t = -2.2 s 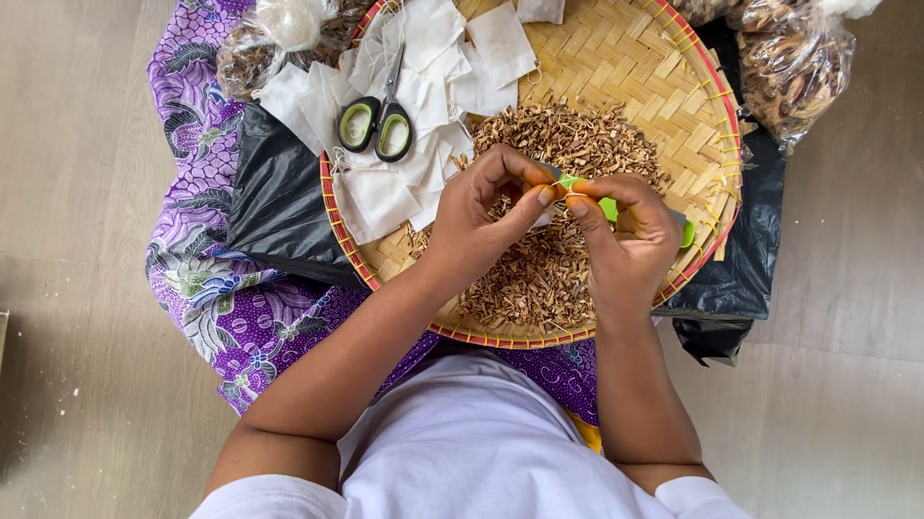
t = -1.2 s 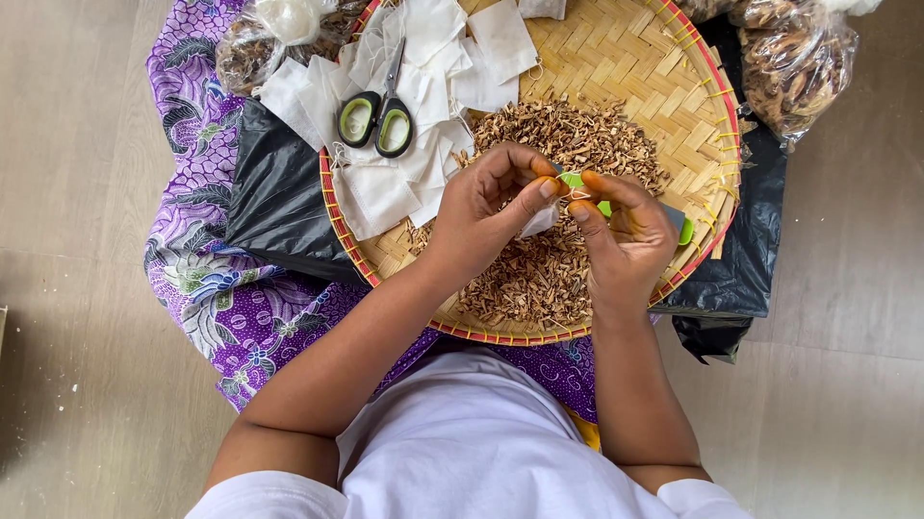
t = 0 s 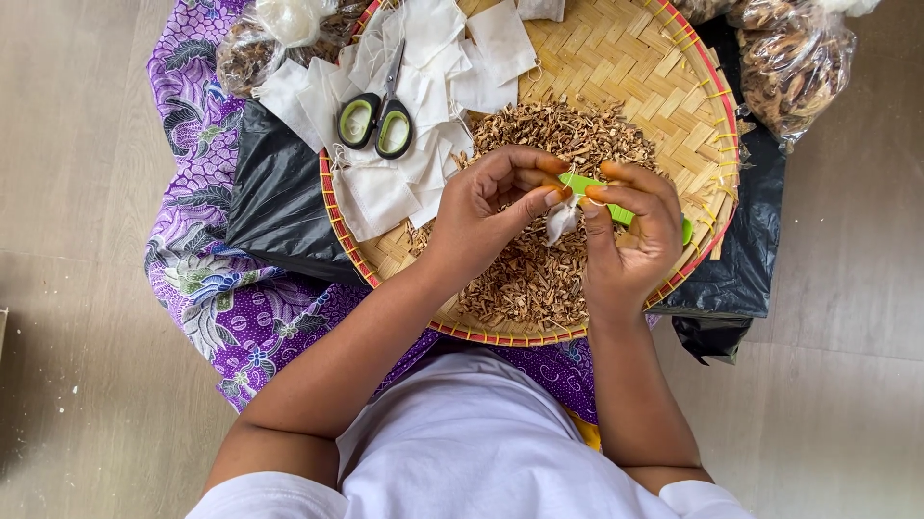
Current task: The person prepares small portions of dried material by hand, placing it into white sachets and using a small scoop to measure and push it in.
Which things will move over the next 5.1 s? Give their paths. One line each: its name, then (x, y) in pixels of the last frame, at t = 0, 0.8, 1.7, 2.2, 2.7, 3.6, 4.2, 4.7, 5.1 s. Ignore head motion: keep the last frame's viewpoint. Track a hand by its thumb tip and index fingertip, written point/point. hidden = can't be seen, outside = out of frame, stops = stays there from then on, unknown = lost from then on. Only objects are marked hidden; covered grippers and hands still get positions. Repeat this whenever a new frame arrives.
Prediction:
small filled white drawstring sachet: (560, 221) (547, 223) (556, 221) (558, 222) (546, 221) (543, 215) stops
left hand: (563, 191)/(560, 167) (561, 193)/(559, 160) (556, 197)/(545, 150) (560, 198)/(554, 165) (562, 196)/(552, 157) (555, 184)/(552, 141) (549, 182)/(538, 139) (541, 186)/(526, 184) (538, 184)/(523, 183)
right hand: (591, 193)/(594, 190) (572, 205)/(576, 204) (581, 203)/(578, 197) (580, 198)/(607, 190) (570, 199)/(597, 182) (578, 196)/(585, 173) (575, 198)/(574, 176) (576, 198)/(583, 191) (561, 209)/(565, 213)

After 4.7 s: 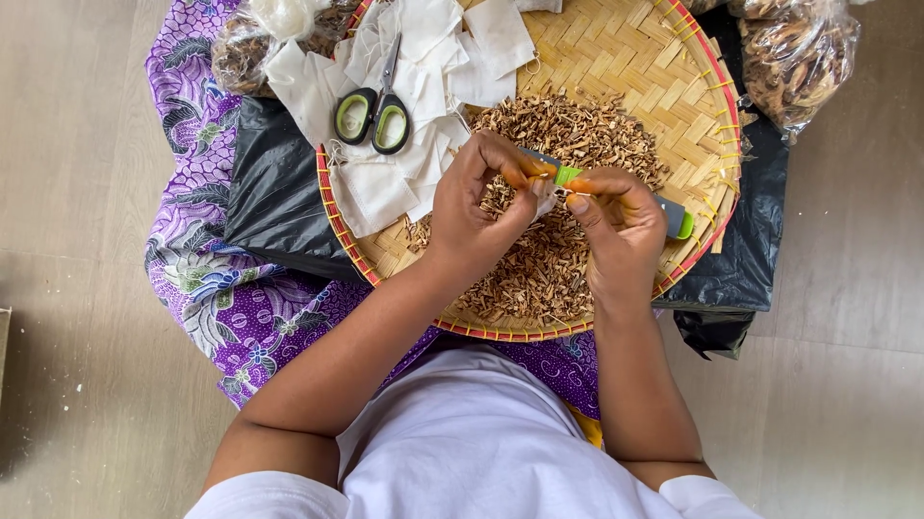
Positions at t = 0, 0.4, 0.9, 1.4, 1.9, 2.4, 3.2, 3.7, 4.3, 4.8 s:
small filled white drawstring sachet: (543, 200) (543, 203) (540, 197) (534, 202) (541, 225) (541, 225) (539, 224) (537, 224) (550, 223) (555, 221)
left hand: (539, 180)/(524, 179) (536, 178)/(520, 177) (528, 176)/(513, 181) (526, 174)/(510, 183) (557, 187)/(539, 159) (560, 184)/(551, 134) (553, 179)/(547, 124) (553, 178)/(545, 130) (562, 189)/(554, 131) (558, 198)/(574, 152)
right hand: (575, 192)/(582, 185) (559, 203)/(564, 207) (564, 198)/(568, 200) (564, 195)/(568, 196) (568, 196)/(597, 173) (564, 191)/(575, 199) (561, 182)/(562, 183) (562, 187)/(565, 178) (578, 194)/(570, 198) (578, 197)/(573, 200)

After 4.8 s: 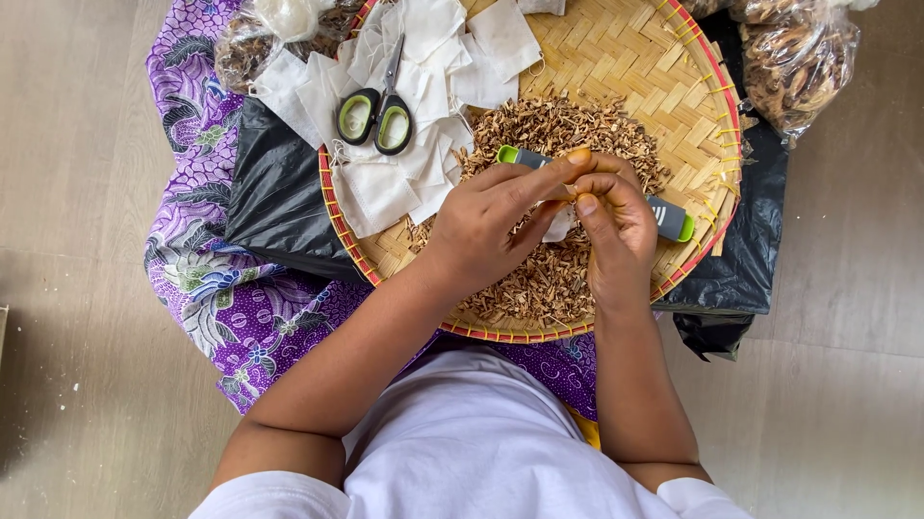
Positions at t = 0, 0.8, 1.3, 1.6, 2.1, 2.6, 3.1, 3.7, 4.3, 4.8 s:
small filled white drawstring sachet: (557, 222) (552, 219) (551, 216) (551, 216) (551, 215) (546, 204) (545, 203) (543, 200) (565, 174) (577, 166)
left hand: (561, 199)/(578, 153) (563, 195)/(560, 114) (552, 189)/(543, 122) (552, 190)/(543, 128) (553, 188)/(545, 134) (542, 171)/(521, 127) (527, 157)/(507, 141) (533, 162)/(520, 126) (556, 190)/(553, 163) (562, 189)/(556, 169)
right hand: (581, 198)/(575, 201) (573, 195)/(572, 189) (575, 193)/(571, 187) (568, 195)/(576, 186) (569, 191)/(576, 186) (581, 190)/(579, 186) (579, 203)/(580, 201) (558, 198)/(577, 172) (572, 199)/(589, 169) (574, 196)/(581, 174)

